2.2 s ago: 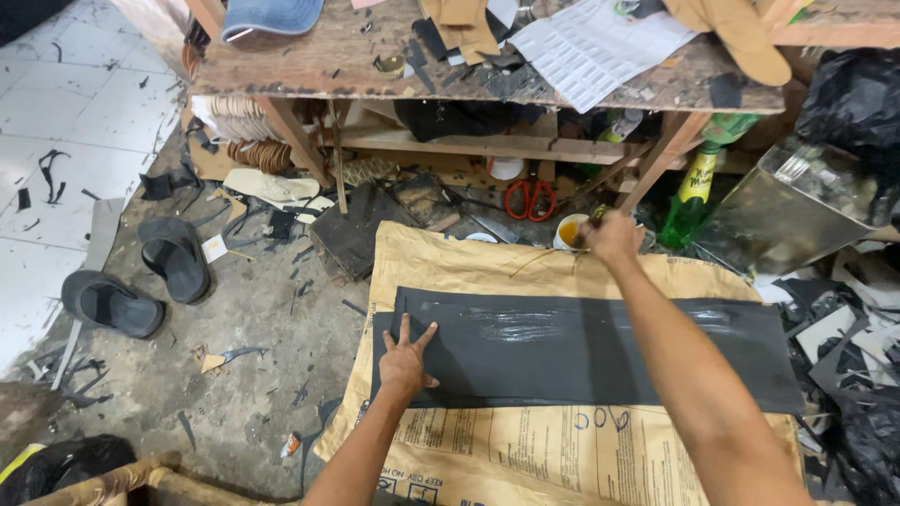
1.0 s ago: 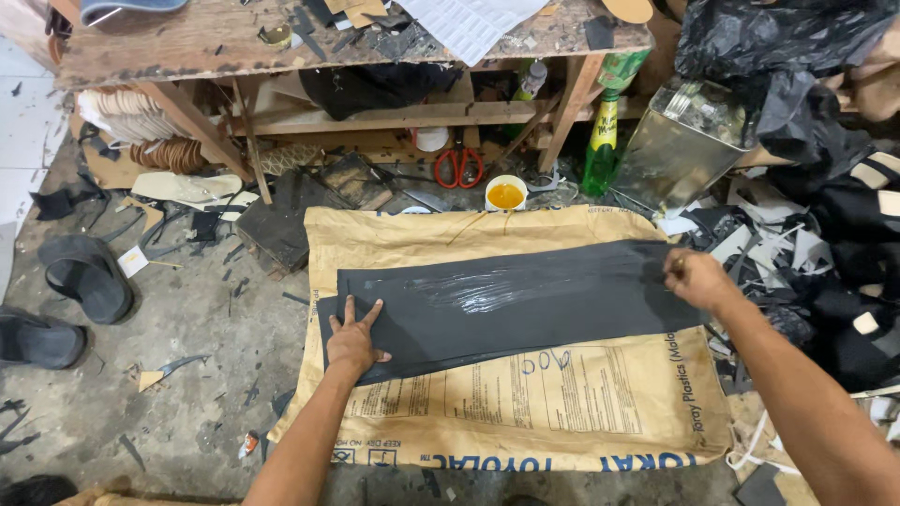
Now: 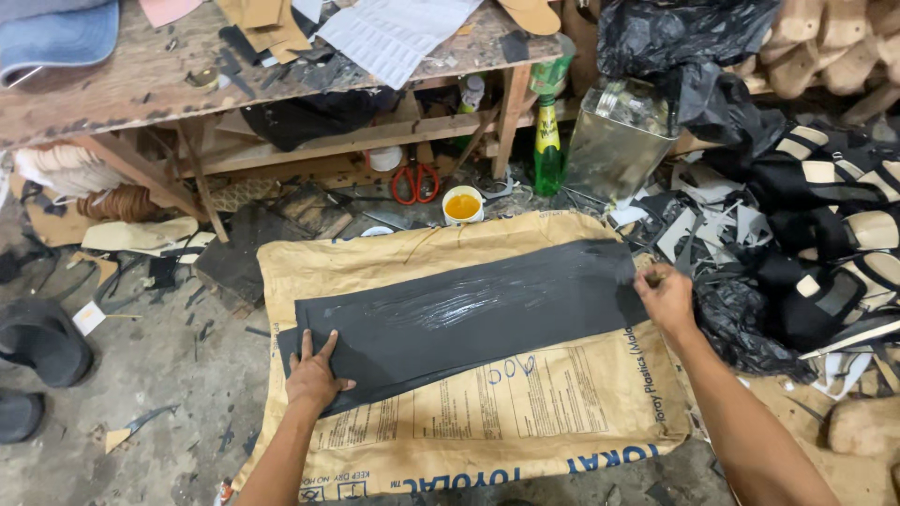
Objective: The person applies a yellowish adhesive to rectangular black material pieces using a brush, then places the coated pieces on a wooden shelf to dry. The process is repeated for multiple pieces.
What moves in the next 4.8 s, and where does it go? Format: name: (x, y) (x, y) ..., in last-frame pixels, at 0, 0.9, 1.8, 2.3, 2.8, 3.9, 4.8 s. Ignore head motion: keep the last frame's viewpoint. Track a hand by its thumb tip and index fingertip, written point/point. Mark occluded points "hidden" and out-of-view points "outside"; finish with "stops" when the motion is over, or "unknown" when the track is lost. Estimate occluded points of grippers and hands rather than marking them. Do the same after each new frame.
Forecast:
small glue brush: (652, 278) (492, 194) (471, 157) (413, 344) (625, 305) (664, 289) (475, 190)
left hand: (353, 389)/(335, 329) (357, 374)/(339, 318) (356, 380)/(335, 325) (387, 377)/(376, 322) (389, 377)/(377, 321) (389, 383)/(378, 326) (386, 388)/(376, 325)
right hand: (636, 276)/(641, 272) (477, 193)/(482, 191) (459, 157)/(463, 161) (411, 356)/(415, 349) (617, 314)/(620, 311) (649, 283)/(651, 279) (470, 184)/(472, 182)

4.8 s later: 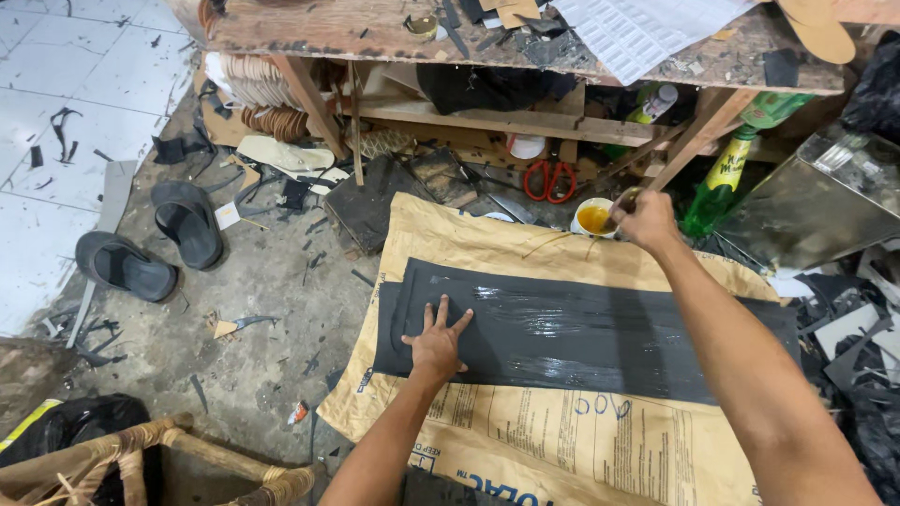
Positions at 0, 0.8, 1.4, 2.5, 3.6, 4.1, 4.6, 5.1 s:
small glue brush: (620, 208) (632, 333) (570, 352) (616, 213) (472, 219) (452, 273) (424, 267) (618, 209)
left hand: (465, 374)/(472, 310) (462, 373)/(473, 311) (464, 370)/(473, 308) (430, 371)/(425, 322) (430, 345)/(442, 307) (428, 360)/(442, 315) stops
right hand: (617, 201)/(619, 198) (634, 350)/(637, 343) (569, 363)/(569, 358) (600, 207)/(605, 202) (465, 227)/(469, 218) (445, 283)/(447, 274) (418, 273)/(422, 266) (603, 200)/(611, 197)

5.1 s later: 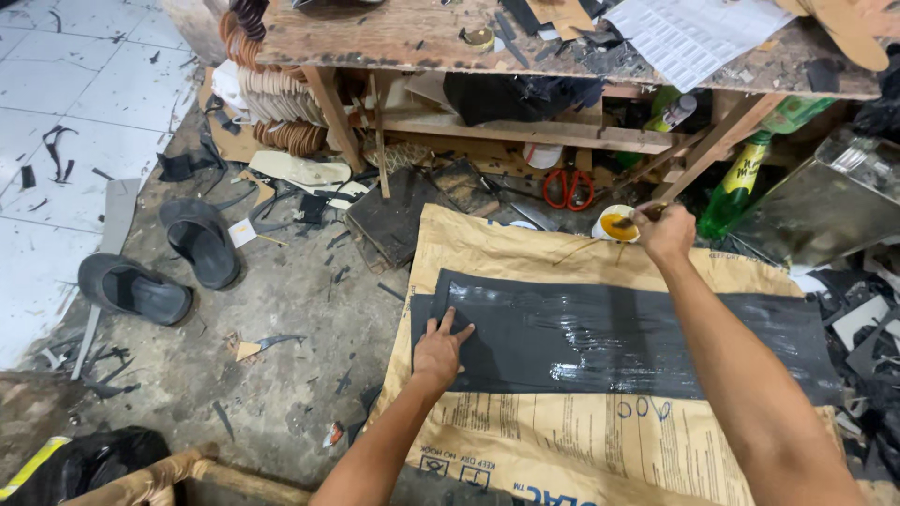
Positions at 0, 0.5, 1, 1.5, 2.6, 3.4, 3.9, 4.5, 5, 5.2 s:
small glue brush: (644, 215) (649, 215) (480, 285) (457, 309) (471, 348) (537, 345) (639, 346) (638, 223) (623, 182) (494, 279)
left hand: (459, 370)/(473, 325) (456, 377)/(473, 328) (431, 284)/(456, 271) (449, 288)/(450, 283) (441, 331)/(426, 293) (446, 355)/(428, 299) (446, 358)/(432, 297) (442, 363)/(425, 291) (443, 362)/(435, 296) (445, 359)/(436, 291)
right hand: (629, 208)/(636, 204) (633, 213)/(641, 212) (473, 295)/(474, 282) (454, 317)/(453, 312) (462, 355)/(462, 345) (520, 356)/(526, 349) (635, 358)/(633, 355) (626, 216)/(631, 212) (613, 183)/(612, 185) (486, 290)/(490, 283)

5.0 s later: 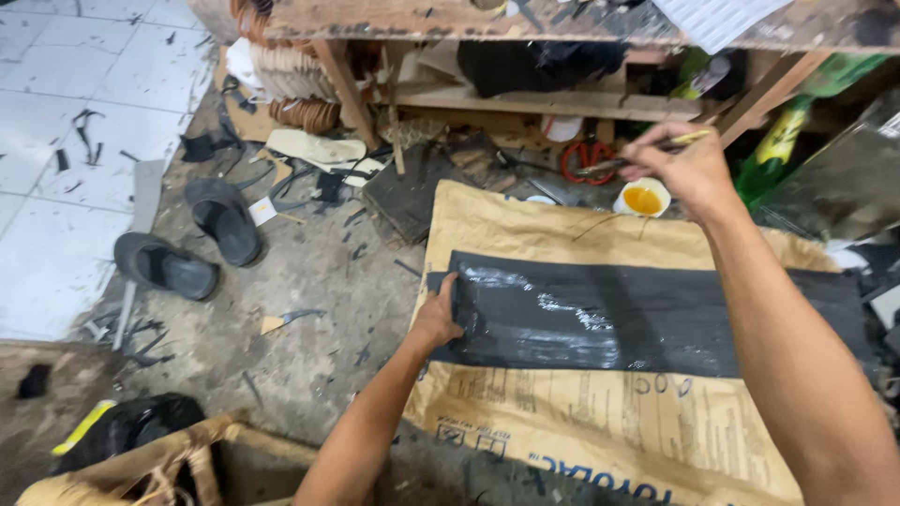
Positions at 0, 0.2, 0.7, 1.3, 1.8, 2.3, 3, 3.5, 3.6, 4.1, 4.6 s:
small glue brush: (644, 153) (510, 255) (573, 293) (531, 303) (525, 296) (526, 283) (601, 337) (618, 322) (666, 312) (736, 263) (734, 303)
left hand: (460, 336)/(452, 272) (462, 334)/(453, 268) (465, 330)/(457, 265) (467, 329)/(461, 261) (469, 328)/(460, 261) (471, 328)/(461, 260) (469, 330)/(463, 264) (469, 330)/(464, 264) (470, 328)/(463, 264) (468, 290)/(474, 268) (480, 299)/(480, 291)
right hand: (633, 155)/(633, 157) (502, 265)/(506, 259) (571, 307)/(573, 303) (523, 314)/(525, 308) (516, 308)/(518, 303) (513, 289)/(516, 286) (586, 341)/(591, 337) (599, 322)/(603, 316) (653, 321)/(651, 312) (717, 275)/(718, 264) (709, 301)/(714, 294)

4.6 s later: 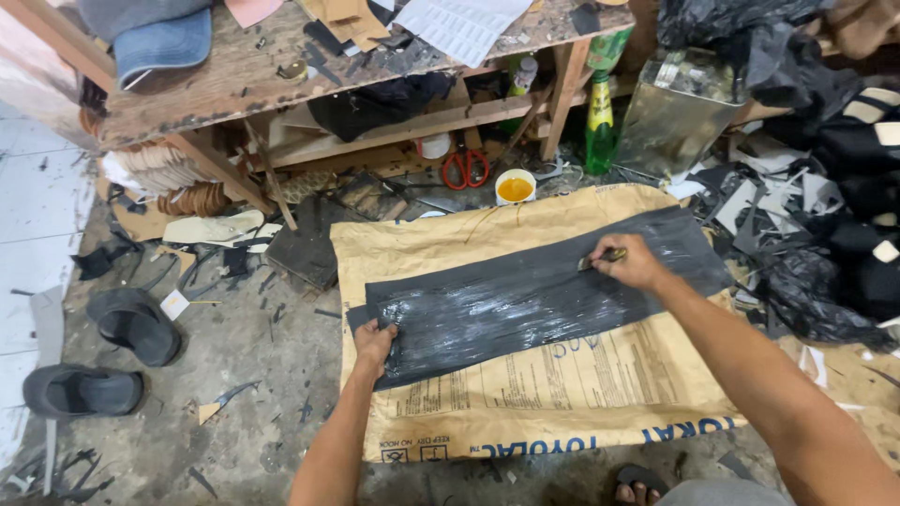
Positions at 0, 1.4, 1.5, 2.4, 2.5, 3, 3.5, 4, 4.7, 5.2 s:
small glue brush: (603, 257) (688, 348) (725, 350) (669, 235) (678, 232) (650, 233) (629, 237) (682, 223) (628, 373) (755, 298)
long black rectangular sheet: (548, 297) (563, 270) (546, 287) (530, 319) (532, 318) (530, 315) (522, 312) (526, 316) (526, 289) (553, 237)
left hand: (399, 323)/(399, 315) (374, 252)/(385, 217) (359, 293)/(364, 267) (362, 354)/(365, 340) (362, 353)/(365, 340) (365, 350)/(367, 334) (366, 350)/(370, 337) (366, 344)/(359, 328) (338, 293)/(350, 251) (303, 258)/(306, 197)
right hand: (584, 262)/(586, 254) (656, 340)/(646, 346) (701, 317)/(682, 327) (649, 234)/(653, 231) (662, 229)/(666, 226) (636, 232)/(639, 228) (624, 230)/(626, 226) (666, 220)/(669, 217) (624, 322)/(606, 331) (748, 256)/(769, 269)

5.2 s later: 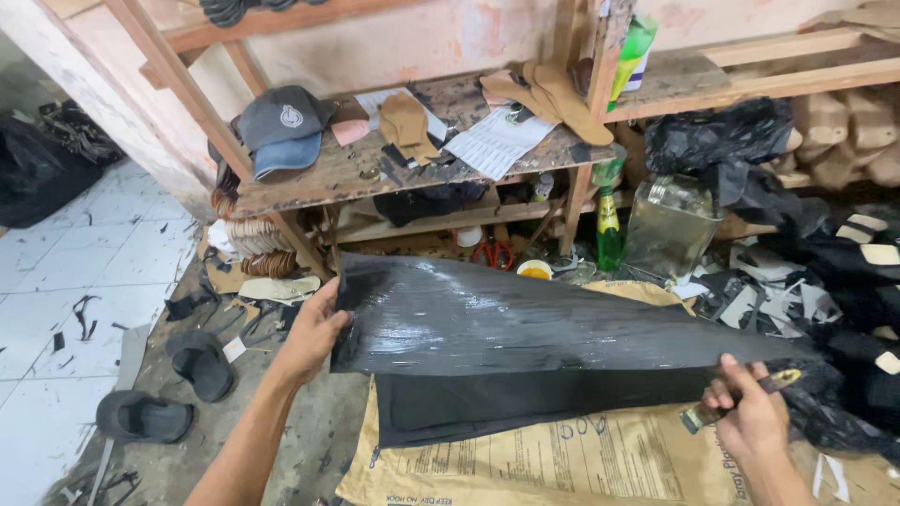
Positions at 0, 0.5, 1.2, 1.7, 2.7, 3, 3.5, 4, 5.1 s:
small glue brush: (737, 399) outside outside hidden hidden outside outside outside outside
long black rectangular sheet: (548, 323) (660, 76) outside hidden outside outside outside outside outside
left hand: (351, 318)/(362, 274) (336, 131)/(337, 87) outside outside outside (651, 6)/outside (637, 4)/outside (616, 25)/(605, 12) (666, 33)/outside
right hand: (726, 359)/(747, 372) outside outside unknown

